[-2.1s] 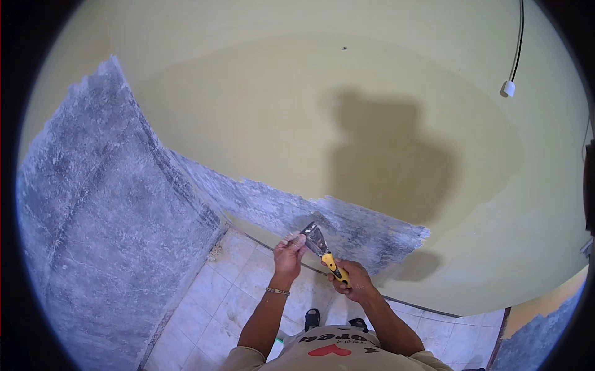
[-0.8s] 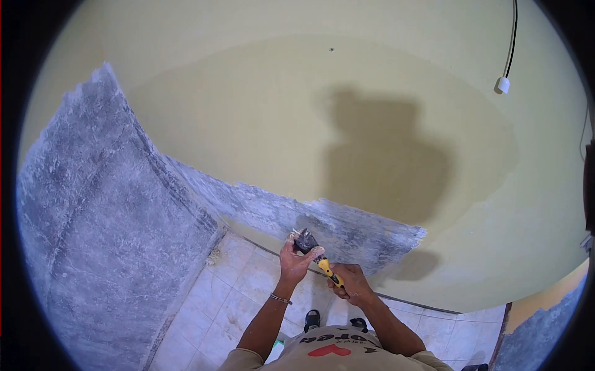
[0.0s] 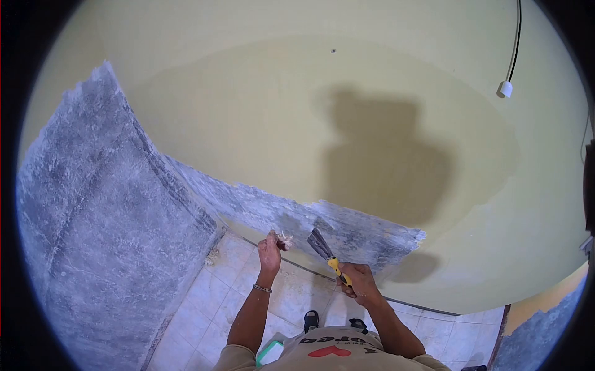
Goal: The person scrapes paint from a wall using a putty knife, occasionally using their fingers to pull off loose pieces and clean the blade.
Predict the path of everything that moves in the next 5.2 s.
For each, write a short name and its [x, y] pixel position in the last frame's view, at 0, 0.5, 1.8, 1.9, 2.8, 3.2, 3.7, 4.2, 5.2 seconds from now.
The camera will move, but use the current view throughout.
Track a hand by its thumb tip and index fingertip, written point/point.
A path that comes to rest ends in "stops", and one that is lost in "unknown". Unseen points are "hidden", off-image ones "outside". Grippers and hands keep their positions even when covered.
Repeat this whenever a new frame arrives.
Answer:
yellow-handled putty knife: [331, 259] [334, 261] [392, 258] [400, 263] [321, 234] [290, 218] [286, 216] [336, 239] [278, 214]
left hand: [275, 232]/[282, 241] [275, 239]/[272, 242] [381, 241]/[396, 250] [393, 248]/[404, 256] [312, 217]/[322, 223] [284, 206]/[287, 215] [275, 200]/[281, 211] [325, 218]/[331, 232] [269, 196]/[274, 208]
right hand: [343, 265]/[337, 273] [344, 266]/[338, 275] [400, 267]/[396, 259] [406, 274]/[403, 266] [328, 242]/[323, 235] [296, 224]/[292, 232] [292, 222]/[291, 227] [344, 245]/[338, 252] [285, 218]/[283, 221]

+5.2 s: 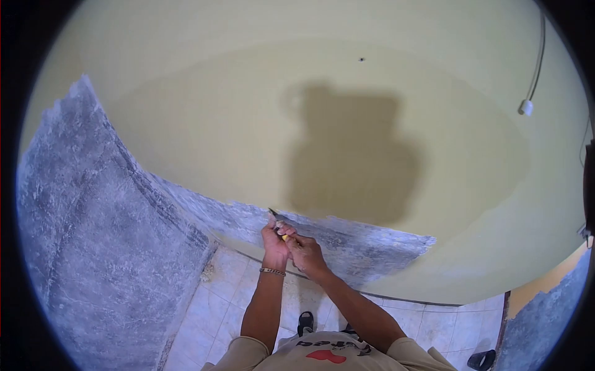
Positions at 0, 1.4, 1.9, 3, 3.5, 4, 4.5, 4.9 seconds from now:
yellow-handled putty knife: [282, 233] [296, 238] [334, 249] [339, 249] [318, 243] [284, 232] [341, 248] [306, 235]
left hand: [270, 214]/[276, 226] [285, 218]/[291, 229] [322, 230]/[326, 239] [325, 226]/[332, 240] [305, 221]/[312, 233] [273, 212]/[278, 224] [327, 223]/[335, 239] [292, 216]/[298, 226]
right hand: [290, 237]/[288, 239] [304, 242]/[304, 255] [342, 258]/[338, 271] [348, 258]/[342, 265] [327, 248]/[326, 261] [291, 239]/[286, 240] [351, 256]/[349, 272] [314, 240]/[312, 254]

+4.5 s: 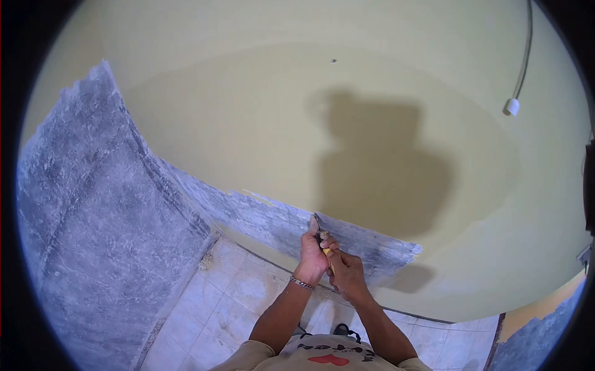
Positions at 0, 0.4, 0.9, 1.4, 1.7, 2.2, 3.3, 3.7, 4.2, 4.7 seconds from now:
yellow-handled putty knife: [324, 244] [293, 229] [288, 229] [314, 239] [255, 208] [324, 247] [250, 213] [242, 212] [283, 233] [228, 201]
left hand: [314, 218]/[320, 235] [283, 209]/[287, 220] [280, 211]/[282, 221] [303, 215]/[310, 230] [248, 191]/[251, 202] [312, 221]/[321, 236] [245, 203]/[246, 207] [239, 199]/[240, 205] [276, 211]/[281, 225] [226, 192]/[226, 196]
right hand: [332, 253]/[328, 268] [298, 233]/[296, 246] [295, 235]/[292, 241] [322, 247]/[319, 258] [259, 212]/[259, 213] [333, 255]/[327, 257] [252, 214]/[254, 220] [243, 215]/[242, 225] [288, 239]/[285, 245] [230, 202]/[234, 207]

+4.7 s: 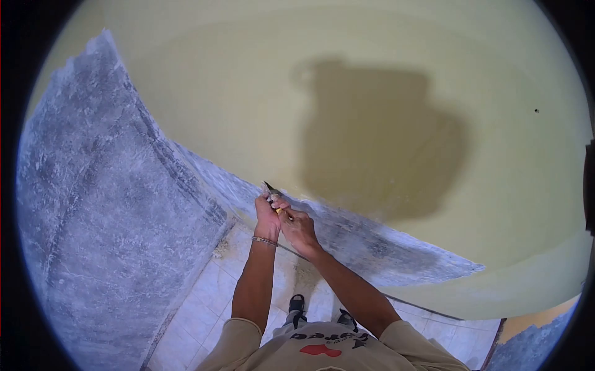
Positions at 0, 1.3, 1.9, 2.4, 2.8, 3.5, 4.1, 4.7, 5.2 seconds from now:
yellow-handled putty knife: [276, 206] [312, 232] [294, 223] [313, 230] [337, 241] [305, 225] [311, 227] [319, 233] [326, 236]
left hand: [269, 192]/[271, 198] [299, 204]/[304, 218] [286, 203]/[290, 216] [303, 209]/[308, 219] [327, 216]/[332, 229] [295, 202]/[306, 211] [304, 208]/[307, 218] [311, 210]/[316, 222] [316, 210]/[321, 224]
right hand: [284, 209]/[286, 214] [315, 242]/[312, 241] [301, 233]/[298, 231] [318, 237]/[317, 243] [344, 250]/[339, 253] [311, 238]/[306, 229] [319, 234]/[314, 246] [328, 240]/[322, 250] [332, 246]/[327, 257]

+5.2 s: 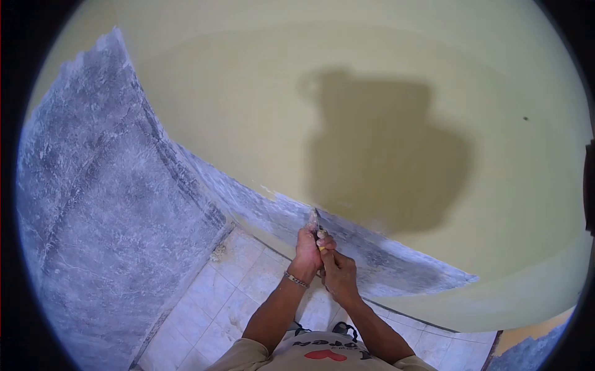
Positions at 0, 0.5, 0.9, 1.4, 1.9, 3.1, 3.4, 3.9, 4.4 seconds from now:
yellow-handled putty knife: [320, 242] [276, 213] [341, 249] [305, 227] [297, 232] [272, 210] [252, 202] [320, 241] [281, 219]
left hand: [312, 217]/[316, 230] [269, 196]/[272, 205] [330, 222]/[337, 236] [300, 210]/[304, 220] [292, 209]/[293, 222] [267, 193]/[268, 203] [250, 188]/[250, 195] [311, 210]/[318, 227] [273, 199]/[281, 207]
right hand: [326, 252]/[320, 263] [282, 218]/[282, 230] [348, 259]/[342, 265] [314, 235]/[311, 241] [299, 240]/[297, 254] [274, 217]/[277, 215] [253, 207]/[256, 207] [324, 253]/[321, 242] [284, 228]/[283, 222]

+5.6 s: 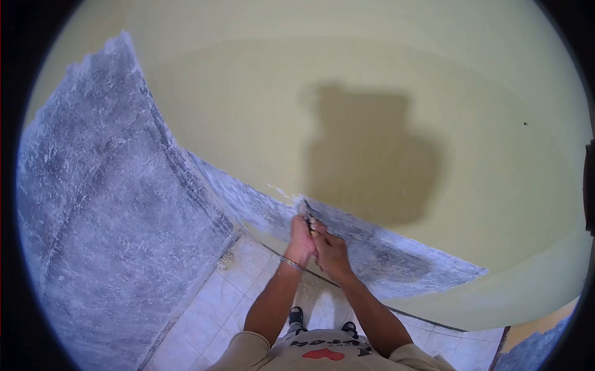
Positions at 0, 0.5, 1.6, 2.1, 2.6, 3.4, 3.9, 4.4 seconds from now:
yellow-handled putty knife: [312, 229] [314, 223] [320, 229] [312, 225] [274, 200] [313, 236] [263, 213] [309, 236]
left hand: [304, 208]/[307, 219] [305, 203]/[311, 215] [322, 230]/[315, 218] [318, 227]/[313, 216] [276, 201]/[270, 197] [304, 219]/[317, 223] [259, 201]/[261, 208] [303, 220]/[308, 226]
right hand: [316, 235]/[312, 232] [319, 231]/[317, 231] [325, 234]/[320, 231] [317, 234]/[315, 227] [279, 207]/[279, 203] [314, 242]/[310, 241] [263, 215]/[266, 215] [312, 241]/[307, 243]

